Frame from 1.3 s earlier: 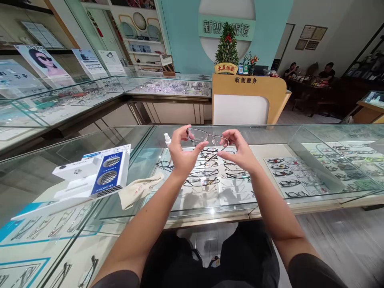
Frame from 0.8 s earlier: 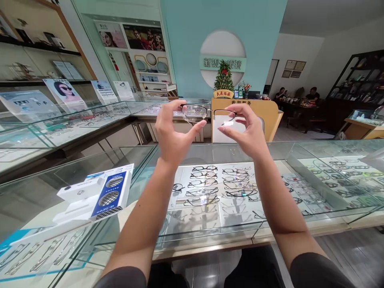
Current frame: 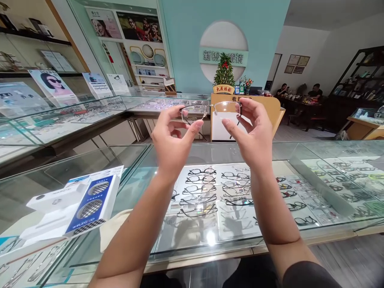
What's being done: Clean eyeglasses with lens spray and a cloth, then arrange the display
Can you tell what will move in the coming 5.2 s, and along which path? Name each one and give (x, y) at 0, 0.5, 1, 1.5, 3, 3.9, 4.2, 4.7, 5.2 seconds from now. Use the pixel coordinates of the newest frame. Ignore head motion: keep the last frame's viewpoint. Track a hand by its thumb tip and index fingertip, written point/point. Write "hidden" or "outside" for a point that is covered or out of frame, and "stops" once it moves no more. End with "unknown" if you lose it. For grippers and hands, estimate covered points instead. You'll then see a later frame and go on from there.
thin metal-framed eyeglasses: (211, 112) (204, 111) (201, 112) (202, 112) (205, 109) (203, 113) (202, 112) (200, 108) (199, 112)
left hand: (203, 121)/(186, 108) (198, 121)/(177, 104) (197, 120)/(175, 102) (199, 121)/(177, 102) (198, 121)/(180, 103) (199, 121)/(174, 109) (202, 123)/(174, 107) (194, 123)/(170, 102) (193, 122)/(177, 106)
right hand: (223, 122)/(236, 99) (218, 123)/(226, 106) (215, 122)/(224, 112) (215, 124)/(225, 112) (215, 122)/(231, 99) (215, 120)/(226, 110) (216, 121)/(224, 110) (213, 123)/(226, 98) (206, 126)/(218, 97)

